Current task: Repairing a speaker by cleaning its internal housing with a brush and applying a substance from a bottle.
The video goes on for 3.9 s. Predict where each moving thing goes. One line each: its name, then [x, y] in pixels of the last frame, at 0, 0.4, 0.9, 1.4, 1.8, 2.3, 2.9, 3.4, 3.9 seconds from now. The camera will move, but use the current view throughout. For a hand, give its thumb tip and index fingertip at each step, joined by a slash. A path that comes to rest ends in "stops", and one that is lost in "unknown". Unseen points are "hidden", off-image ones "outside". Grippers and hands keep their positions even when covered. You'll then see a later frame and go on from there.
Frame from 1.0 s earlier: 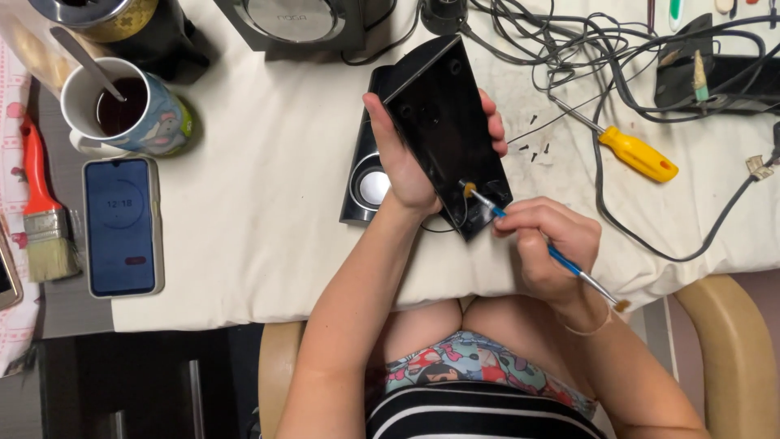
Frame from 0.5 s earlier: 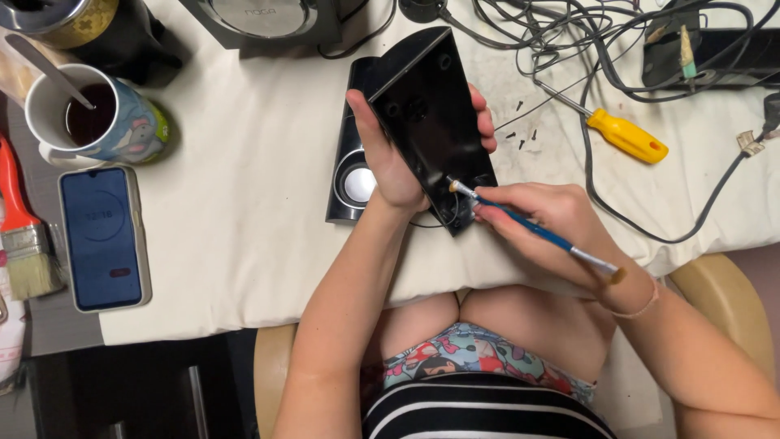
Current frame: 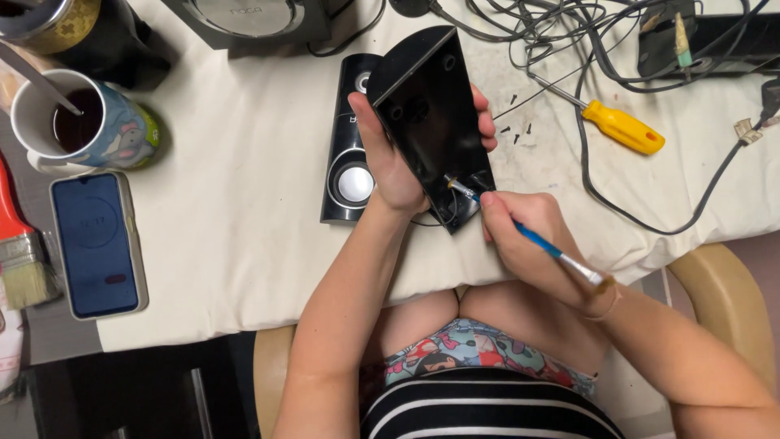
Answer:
black speaker housing shell: [433, 126] [440, 130] [438, 137] [420, 121] [409, 116] [413, 118] [475, 128] [458, 139] [442, 149]
small blue double-ended brush: [526, 233] [533, 226] [513, 240] [565, 222] [523, 235] [516, 253] [648, 201] [429, 171] [196, 14]
left hand: [351, 100]/[483, 104] [358, 106]/[490, 111] [361, 98]/[492, 120] [333, 83]/[472, 94] [310, 81]/[451, 82] [316, 95]/[455, 83] [464, 185]/[502, 90] [384, 113]/[370, 16] [206, 29]/outside
right hand: [485, 196]/[501, 242] [484, 197]/[496, 235] [500, 199]/[515, 221] [511, 197]/[548, 221] [473, 214]/[501, 234] [495, 210]/[516, 238] [642, 188]/[650, 230] [371, 174]/[376, 114] outside

